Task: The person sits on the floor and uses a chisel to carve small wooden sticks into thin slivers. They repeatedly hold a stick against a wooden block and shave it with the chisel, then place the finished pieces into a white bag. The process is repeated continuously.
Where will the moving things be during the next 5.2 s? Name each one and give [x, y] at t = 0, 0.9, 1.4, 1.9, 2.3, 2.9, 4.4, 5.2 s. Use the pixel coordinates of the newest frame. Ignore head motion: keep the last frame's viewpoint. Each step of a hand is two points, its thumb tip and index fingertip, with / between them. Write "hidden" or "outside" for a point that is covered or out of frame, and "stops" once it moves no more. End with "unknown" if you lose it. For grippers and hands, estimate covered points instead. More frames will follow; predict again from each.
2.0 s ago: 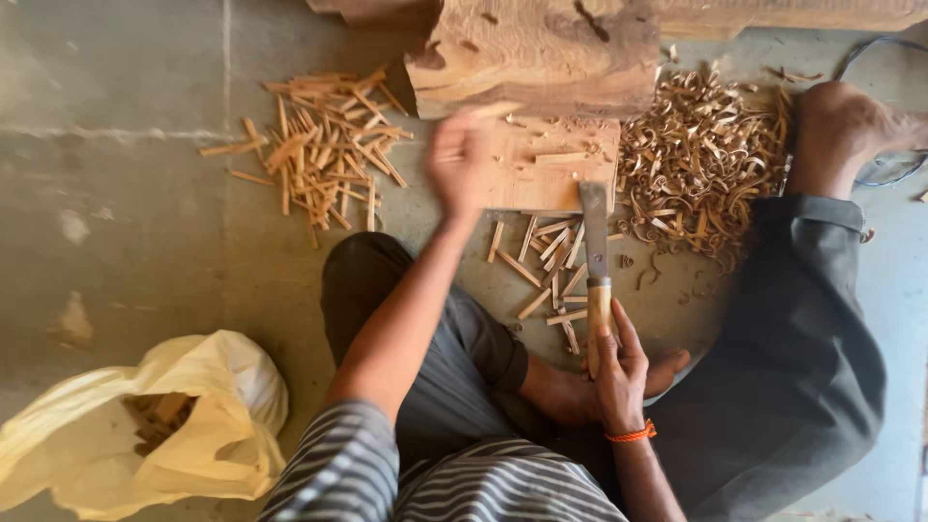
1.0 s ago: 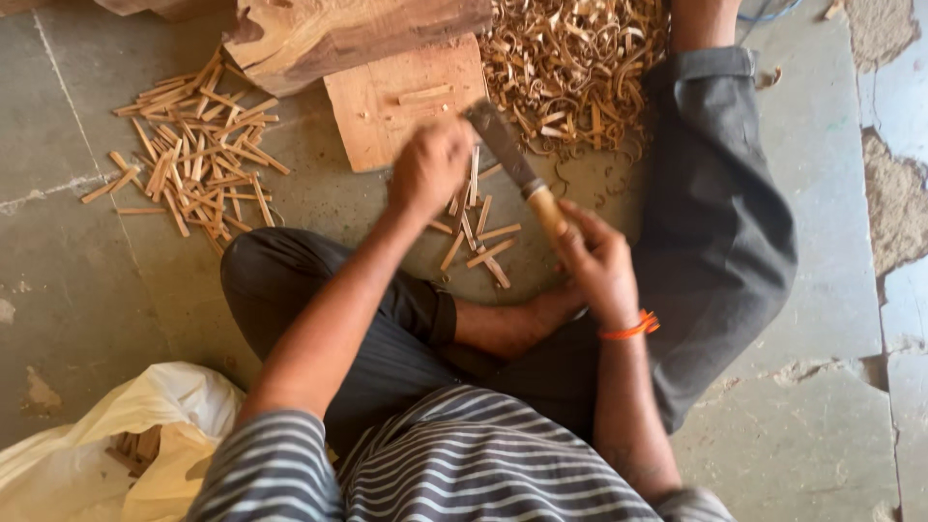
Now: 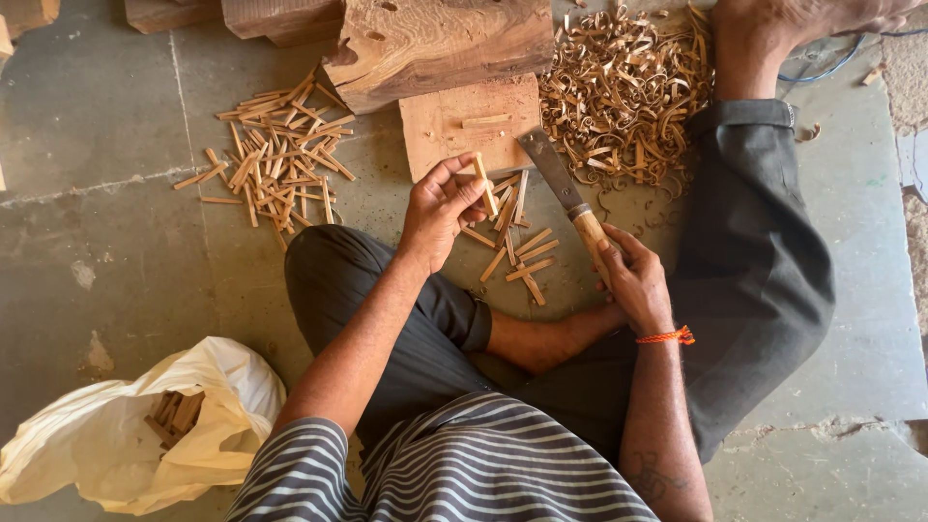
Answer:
wooden-handled chisel: [576, 209] [584, 221] [572, 213] [547, 207] [521, 170] [568, 170] [528, 174] [569, 203]
small wooden stick: [486, 184] [495, 128] [499, 104] [505, 108] [502, 105] [498, 99] [502, 98] [501, 105]
left hand: [478, 184]/[476, 159] [502, 124]/[514, 119] [514, 134]/[509, 108] [508, 132]/[517, 124] [511, 128]/[519, 118] [512, 130]/[513, 108] [511, 134]/[516, 123] [519, 136]/[513, 121]
right hand: [600, 242]/[600, 226] [596, 263]/[606, 241] [581, 270]/[597, 236] [554, 257]/[570, 228] [524, 208]/[540, 182] [563, 217]/[574, 195] [533, 217]/[549, 189] [580, 255]/[592, 225]

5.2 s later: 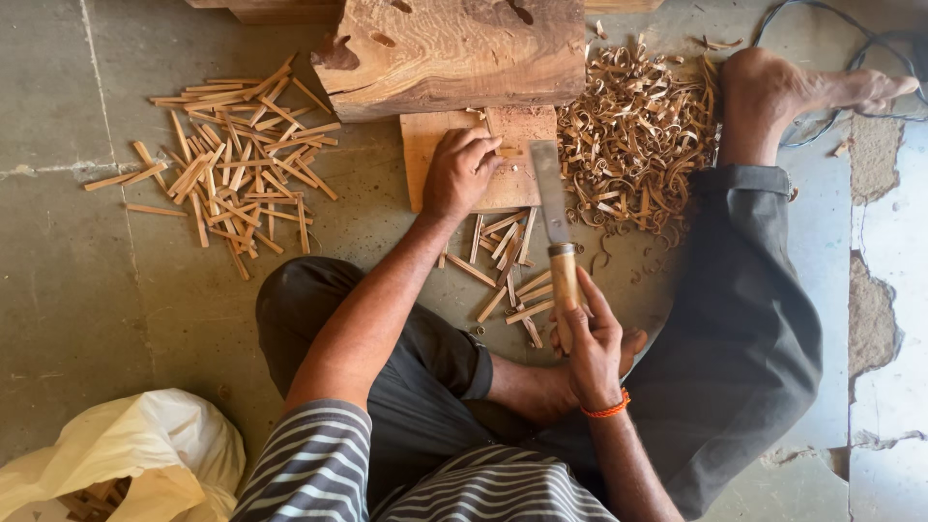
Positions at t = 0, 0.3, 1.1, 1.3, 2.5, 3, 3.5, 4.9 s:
wooden-handled chisel: [560, 246] [551, 247] [520, 206] [570, 226] [515, 208] [518, 210] [543, 244] [565, 233]
left hand: [503, 160]/[498, 144] [498, 159]/[493, 136] [497, 156]/[499, 135] [503, 162]/[497, 148] [490, 158]/[500, 151] [493, 157]/[497, 138] [496, 156]/[493, 146] [480, 133]/[479, 128]
right hand: [570, 304]/[579, 270] [561, 306]/[571, 272] [533, 259]/[538, 230] [572, 288]/[580, 254] [519, 249]/[531, 222] [529, 257]/[532, 227] [555, 299]/[563, 265] [561, 292]/[569, 259]

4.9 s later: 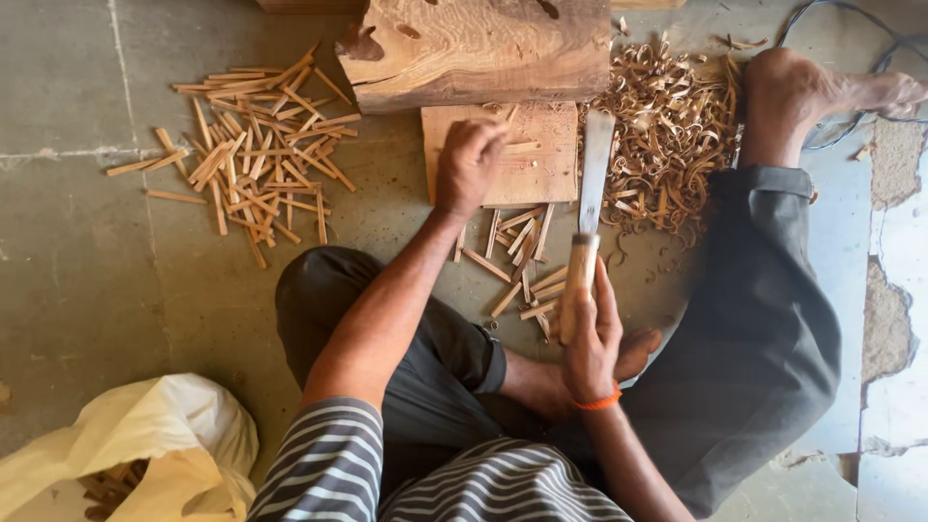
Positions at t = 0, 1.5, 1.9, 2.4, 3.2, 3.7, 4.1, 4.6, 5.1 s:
wooden-handled chisel: [586, 235] [601, 292] [639, 293] [629, 287] [617, 275] [573, 252] [561, 246] [547, 248] [545, 229]
small wooden stick: [492, 233] [492, 233] [492, 233] [483, 223] [509, 116] [513, 124] [515, 125] [511, 125] [510, 134]
left hand: [504, 132]/[503, 127] [468, 232]/[466, 232] [474, 234]/[468, 228] [480, 237]/[478, 215] [520, 148]/[519, 124] [523, 163]/[518, 141] [519, 161]/[517, 139] [512, 151]/[522, 151] [509, 155]/[524, 155]
right hand: [581, 294]/[589, 261] [593, 353]/[605, 317] [632, 332]/[618, 325] [618, 333]/[607, 327] [607, 321]/[605, 300] [575, 308]/[589, 272] [568, 303]/[579, 270] [553, 299]/[568, 266] [548, 263]/[562, 229]

